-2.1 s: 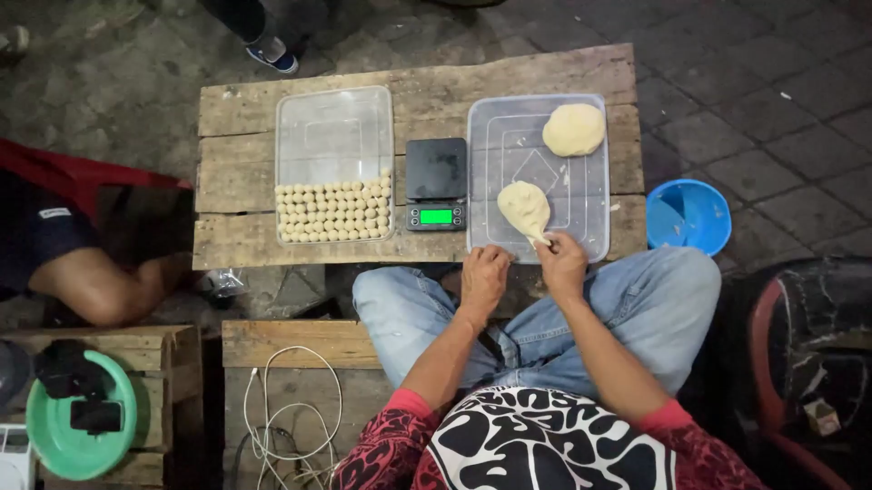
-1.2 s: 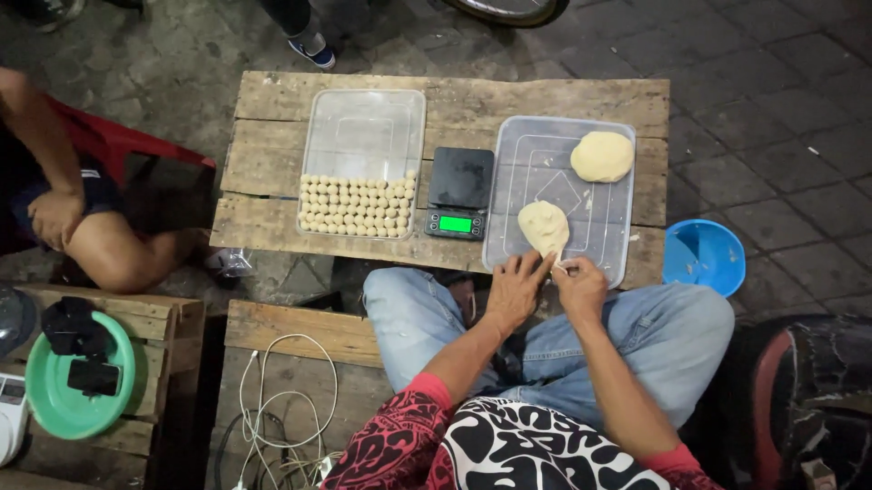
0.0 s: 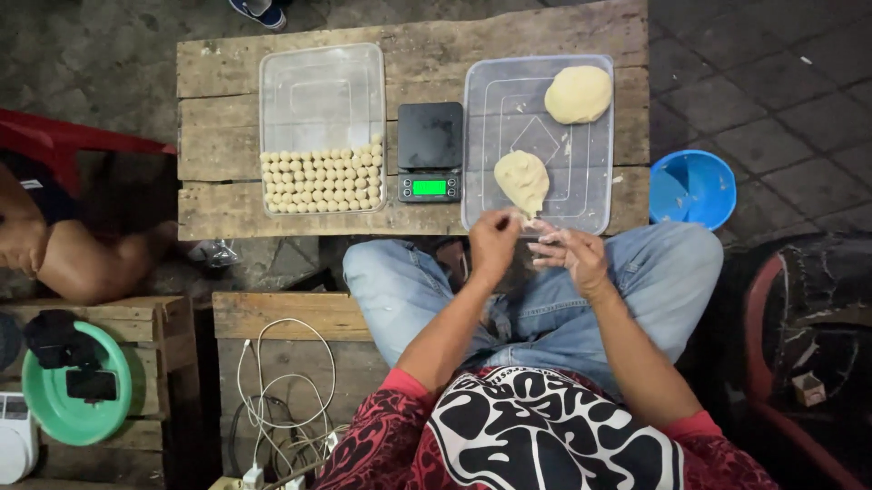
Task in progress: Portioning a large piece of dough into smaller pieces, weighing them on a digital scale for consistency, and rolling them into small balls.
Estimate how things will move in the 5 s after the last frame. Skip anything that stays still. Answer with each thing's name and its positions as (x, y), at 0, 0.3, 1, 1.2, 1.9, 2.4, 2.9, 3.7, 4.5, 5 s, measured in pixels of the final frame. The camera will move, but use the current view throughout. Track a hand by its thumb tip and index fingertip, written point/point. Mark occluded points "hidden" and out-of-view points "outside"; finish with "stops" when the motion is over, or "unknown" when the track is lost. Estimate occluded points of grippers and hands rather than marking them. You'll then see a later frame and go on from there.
irregular lump of dough: (520, 180) (520, 180) (520, 180) (520, 180) (520, 180) (520, 180) (520, 180) (520, 169) (510, 155) (499, 137)
small dough piece: (527, 223) (449, 146) (422, 143) stops
left hand: (517, 218)/(515, 214) (450, 146)/(446, 142) (414, 136)/(413, 135) (414, 136)/(407, 129) (279, 307)/(281, 262) (432, 200)/(415, 166) (452, 126)/(447, 117) (513, 174)/(493, 158) (505, 154)/(504, 142) (510, 129)/(494, 115)
right hand: (568, 230)/(550, 236) (575, 228)/(557, 229) (570, 233)/(553, 236) (575, 234)/(560, 235) (731, 373)/(742, 377) (767, 321)/(775, 324) (753, 151)/(769, 140) (521, 172)/(525, 155) (519, 151)/(525, 139) (531, 109)/(530, 92)

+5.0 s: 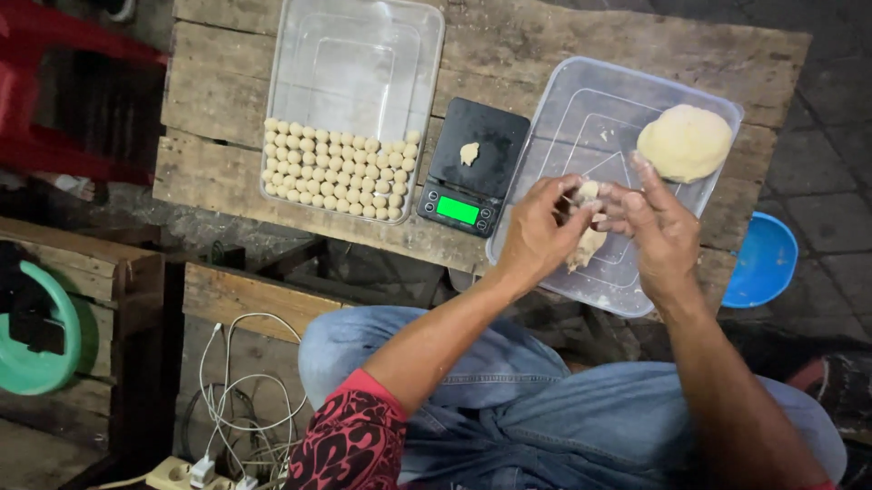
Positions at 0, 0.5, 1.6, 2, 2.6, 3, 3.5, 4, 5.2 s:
small dough piece: (469, 154) (469, 154) (469, 154) (469, 154) (469, 150) (467, 149) (524, 161) (584, 203) (588, 209)
left hand: (597, 211)/(582, 183) (567, 181)/(562, 171) (584, 201)/(584, 192) (593, 204)/(594, 191) (475, 144)/(470, 138) (473, 151)/(459, 137) (529, 171)/(526, 159) (589, 212)/(583, 181) (591, 192)/(591, 196)
right hand: (634, 196)/(638, 158) (619, 198)/(620, 169) (609, 206)/(616, 196) (609, 205)/(619, 192) (590, 215)/(592, 205) (590, 220)/(598, 211) (598, 205)/(609, 189) (601, 209)/(609, 202) (594, 219)/(619, 192)

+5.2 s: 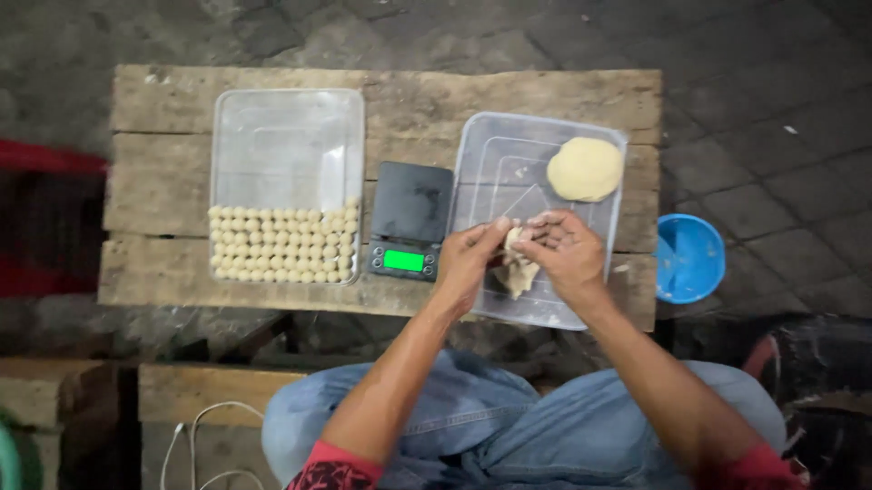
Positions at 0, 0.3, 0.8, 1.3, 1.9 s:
left hand: (509, 224)/(512, 227) (526, 245)/(516, 213) (513, 230)/(514, 225) (510, 233)/(511, 230) (521, 239)/(515, 232)
right hand: (520, 246)/(536, 219) (529, 234)/(535, 219) (533, 240)/(538, 233) (529, 245)/(538, 230) (534, 246)/(544, 239)

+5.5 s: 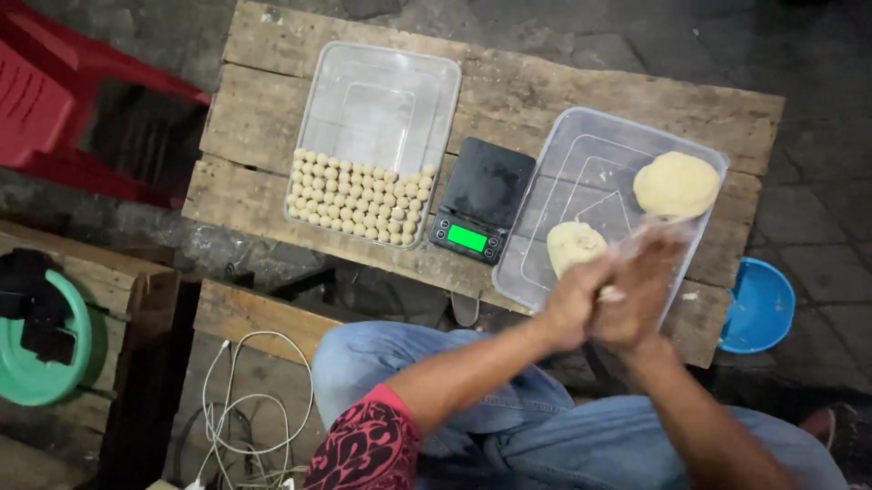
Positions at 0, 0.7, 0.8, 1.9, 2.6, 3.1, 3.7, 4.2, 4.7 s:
small dough piece: hidden hidden hidden hidden (577, 250) (556, 195) (410, 147) (411, 161) (418, 163)
left hand: (613, 273)/(625, 279) (573, 283)/(578, 262) (536, 338)/(543, 256) (605, 256)/(617, 262) (594, 253)/(595, 235) (574, 206)/(574, 192) (414, 155)/(416, 142) (408, 169)/(416, 153) (450, 187)/(449, 149)
right hand: (598, 309)/(622, 238) (567, 295)/(586, 235) (568, 292)/(588, 228) (588, 293)/(601, 214) outside/(568, 484) outside (641, 237)/(644, 262) (618, 232)/(625, 250) (591, 263)/(604, 232)

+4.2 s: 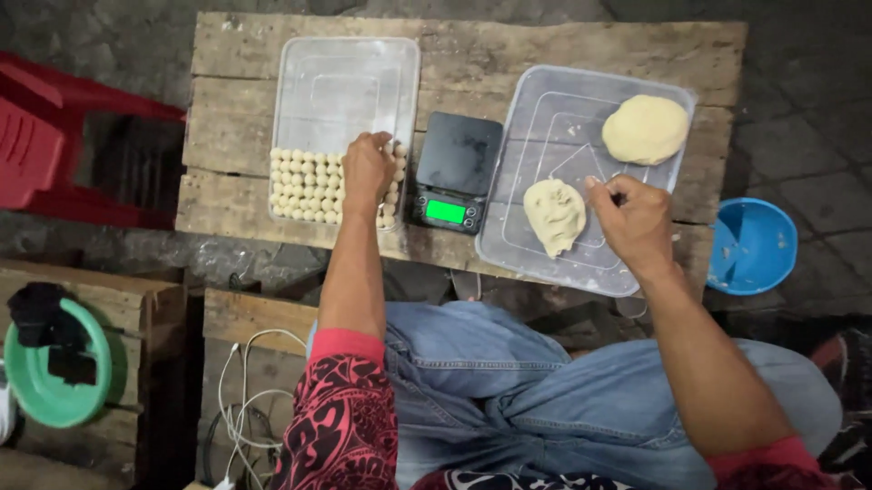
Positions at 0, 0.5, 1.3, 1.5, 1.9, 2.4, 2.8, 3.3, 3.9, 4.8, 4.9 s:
irregular lump of dough: (555, 214) (555, 214) (574, 201) (577, 199) (577, 203) (580, 200) (574, 206) (571, 210) (561, 205) stops
small dough piece: hidden hidden hidden hidden hidden (593, 197) (587, 199) (582, 199) (580, 221) (481, 140) (474, 147)
left hand: (383, 154)/(390, 137) (423, 164)/(417, 127) (556, 230)/(580, 186) (558, 228)/(584, 187) (557, 218)/(579, 180) (553, 220)/(572, 180) (579, 220)/(588, 184) (570, 206)/(577, 177) (558, 209)/(574, 193) (484, 146)/(478, 135) (475, 152)/(467, 143)
right hand: (592, 186)/(601, 204) (569, 221)/(579, 189) (576, 210)/(590, 190) (582, 209)/(587, 192) (584, 207)/(593, 193) (597, 199)/(604, 189) (587, 200)/(595, 188) (578, 206)/(585, 192) (586, 228)/(584, 218) (594, 191)/(605, 182) (566, 217)/(592, 182)

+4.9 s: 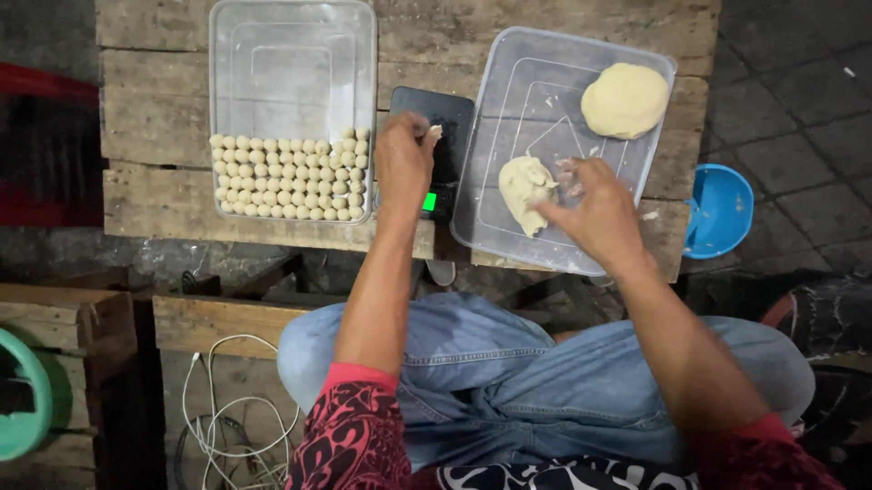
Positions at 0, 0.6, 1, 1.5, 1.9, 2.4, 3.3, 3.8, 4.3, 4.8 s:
small dough piece: (435, 132) (428, 136) (435, 139) (443, 142) (440, 150) (459, 140) (550, 187) (565, 186) (561, 183) (559, 194)
left hand: (436, 135)/(427, 125) (390, 115)/(369, 88) (478, 141)/(468, 120) (447, 152)/(425, 124) (442, 154)/(435, 154) (466, 144)/(456, 132) (546, 192)/(541, 178) (555, 187)/(549, 184) (560, 185)/(552, 176) (544, 188)/(547, 185)
right hand: (538, 206)/(564, 166) (556, 200)/(535, 165) (607, 198)/(583, 167) (542, 236)/(537, 205) (549, 210)/(561, 180) (657, 207)/(659, 214) (550, 204)/(563, 181) (562, 194)/(574, 180) (561, 200)/(565, 191) (565, 202)/(573, 184)

